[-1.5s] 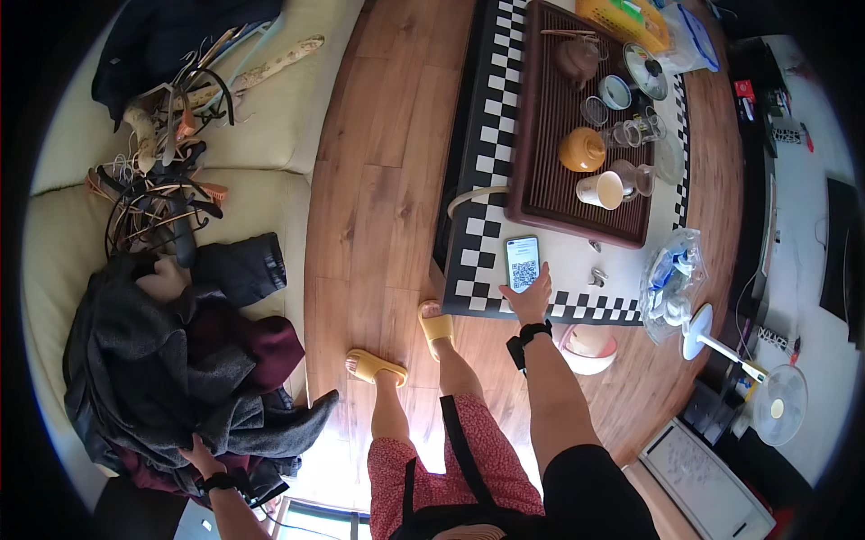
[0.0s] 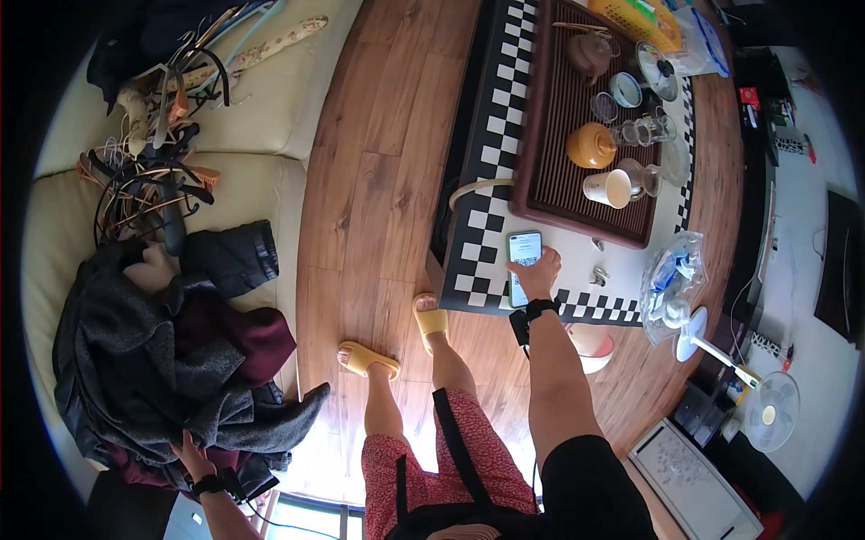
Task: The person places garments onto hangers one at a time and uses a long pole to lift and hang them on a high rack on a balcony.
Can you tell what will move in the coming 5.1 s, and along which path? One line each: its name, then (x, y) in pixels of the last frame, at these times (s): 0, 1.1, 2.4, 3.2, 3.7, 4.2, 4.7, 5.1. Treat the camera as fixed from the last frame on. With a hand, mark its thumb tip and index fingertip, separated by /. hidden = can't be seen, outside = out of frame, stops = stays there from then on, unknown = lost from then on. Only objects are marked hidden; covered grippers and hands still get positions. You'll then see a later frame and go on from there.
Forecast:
dark grey wool coat: (160, 364) (160, 364) (110, 371) (69, 431) (122, 383) hidden hidden hidden
black hanger with metal hook: hidden hidden (174, 154) (98, 190) (66, 229) (48, 299) hidden hidden
right hand: (510, 265)/(544, 247) (516, 266)/(549, 246) (203, 163)/(200, 139) (128, 186)/(137, 181) (86, 228)/(87, 214) (65, 314)/(62, 293) unknown

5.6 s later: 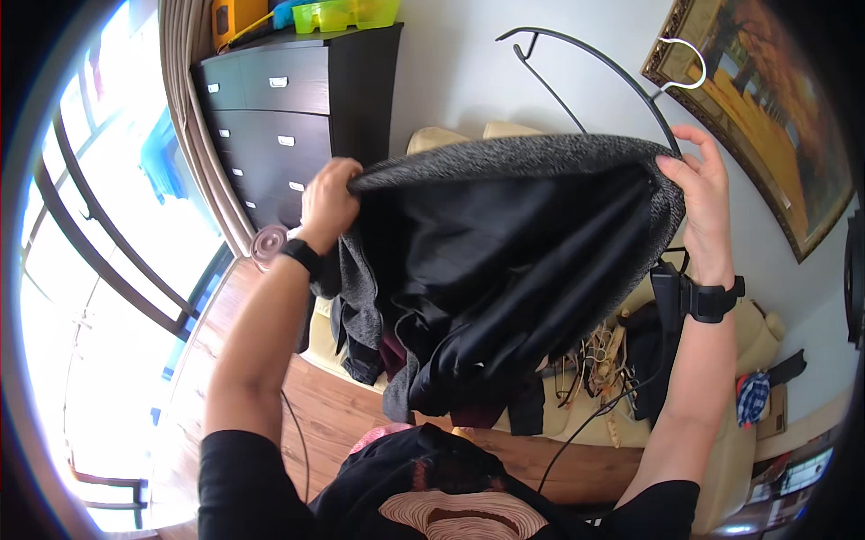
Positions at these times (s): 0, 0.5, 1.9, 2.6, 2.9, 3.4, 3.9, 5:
dark grey wool coat: (493, 256) (484, 284) (496, 290) (474, 302) (474, 308) (478, 310) (491, 317) (521, 292)
black hanger with metal hook: (649, 115) (667, 140) (593, 227) (519, 248) (549, 258) (536, 266) (478, 326) (565, 246)
left hand: (348, 190)/(358, 175) (319, 234)/(322, 222) (507, 240)/(504, 227) (452, 252)/(450, 224) (447, 334)/(441, 320) (462, 254)/(455, 245) (501, 255)/(490, 240) (484, 317)/(475, 283)
right hand: (662, 159)/(667, 132) (672, 180)/(679, 158) (595, 244)/(587, 250) (542, 263)/(539, 265) (570, 273)/(565, 277) (562, 286)/(557, 281) (500, 315)/(494, 308) (601, 242)/(605, 236)

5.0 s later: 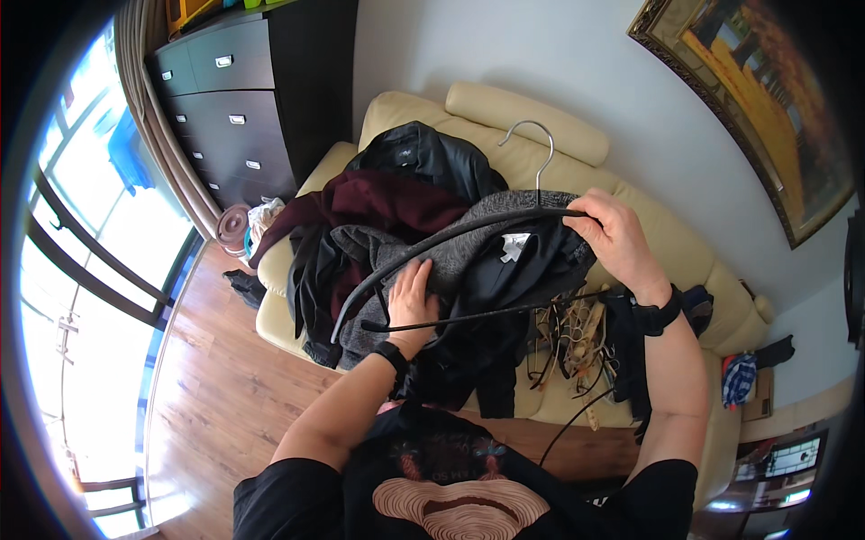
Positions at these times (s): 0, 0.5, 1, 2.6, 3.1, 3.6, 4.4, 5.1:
dark grey wool coat: (473, 277) (473, 271) (445, 280) (253, 424) hidden hidden hidden hidden
black hanger with metal hook: (527, 223) (526, 218) (521, 199) (767, 360) hidden hidden hidden hidden
left hand: (439, 301)/(426, 264) (432, 291)/(424, 275) (368, 221)/(363, 206) unknown
right hand: (568, 221)/(574, 214) (565, 217)/(571, 211) (557, 200)/(567, 197) unknown

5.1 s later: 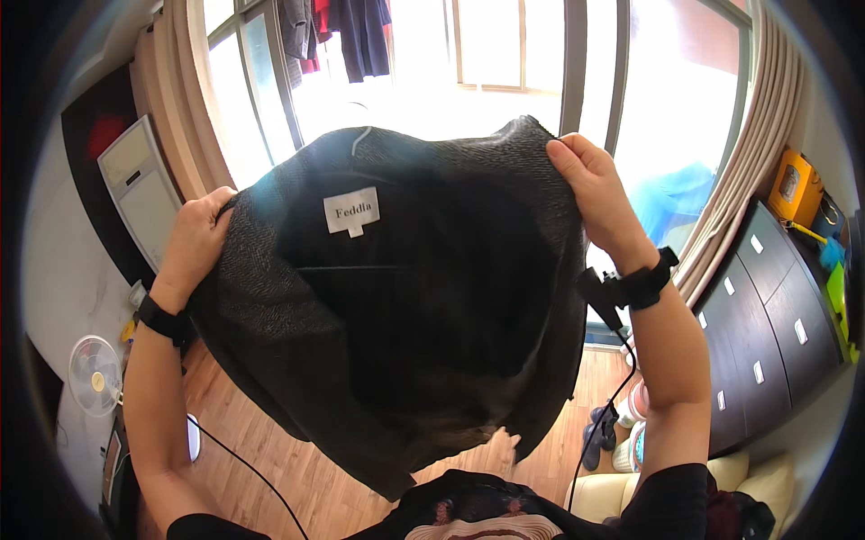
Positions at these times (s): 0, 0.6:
dark grey wool coat: (399, 304) (404, 263)
black hanger with metal hook: (354, 165) (383, 113)
left hand: (236, 206)/(237, 202) (253, 197)/(252, 196)
right hand: (549, 150)/(540, 164) (503, 157)/(511, 145)

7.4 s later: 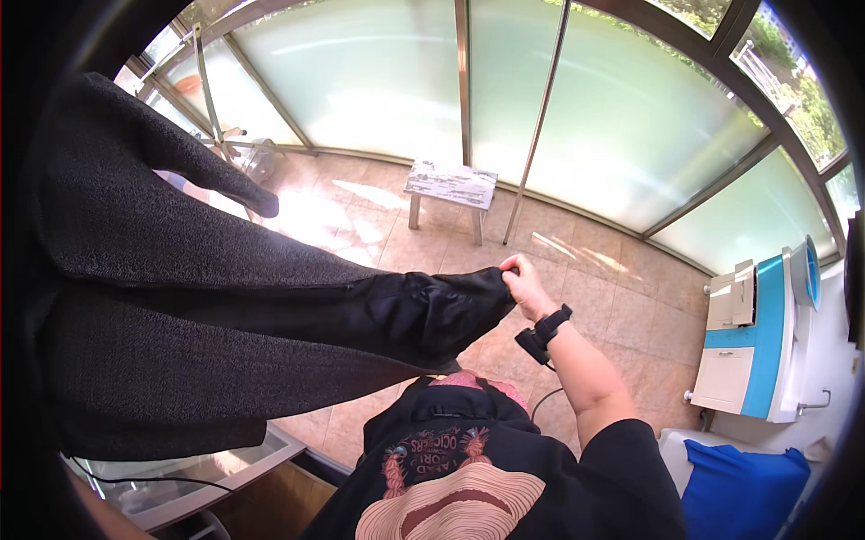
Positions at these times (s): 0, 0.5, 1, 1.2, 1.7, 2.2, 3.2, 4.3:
dark grey wool coat: (216, 310) (179, 257) (162, 227) (176, 172) (200, 153) (201, 151) (158, 124) hidden
long forked metal pole: (537, 128) (537, 128) (543, 45) (564, 53) (327, 43) (251, 93) (190, 59) hidden
right hand: (505, 275)/(503, 268) (498, 183)/(502, 174) (547, 76)/(567, 70) (555, 73)/(559, 73) (418, 143)/(418, 144) (371, 162)/(377, 161) (297, 124)/(304, 133) (337, 223)/(319, 184)

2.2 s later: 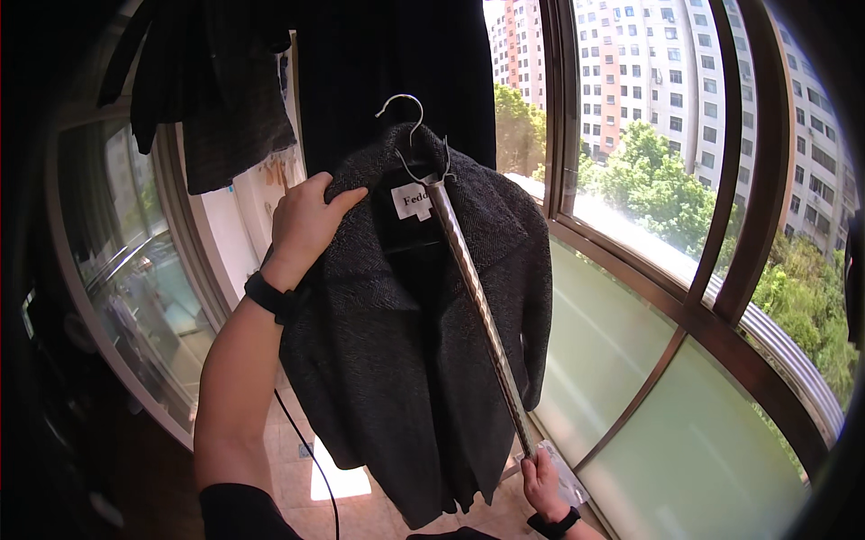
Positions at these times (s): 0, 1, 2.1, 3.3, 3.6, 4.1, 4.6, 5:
dark grey wool coat: (419, 324) (406, 288) (415, 99) (387, 49) (392, 41) (393, 34) (385, 44) (371, 71)
black hanger with metal hook: (411, 148) (410, 120) hidden hidden hidden hidden hidden hidden
long forked metal pole: (493, 344) (473, 270) (482, 138) (499, 84) (488, 73) (487, 65) (492, 82) (495, 112)
left hand: (363, 188)/(330, 202) (369, 194)/(334, 164) (505, 193)/(496, 215) (425, 334)/(431, 324) (357, 379)/(362, 373) (329, 397)/(331, 389) (346, 402)/(350, 396) (357, 404)/(362, 399)
right hand: (524, 461)/(528, 461) (502, 395)/(501, 404) (459, 468)/(475, 431) (492, 298)/(501, 304) (485, 252)/(494, 257) (488, 215)/(497, 225) (494, 212)/(503, 218) (500, 222)/(508, 227)

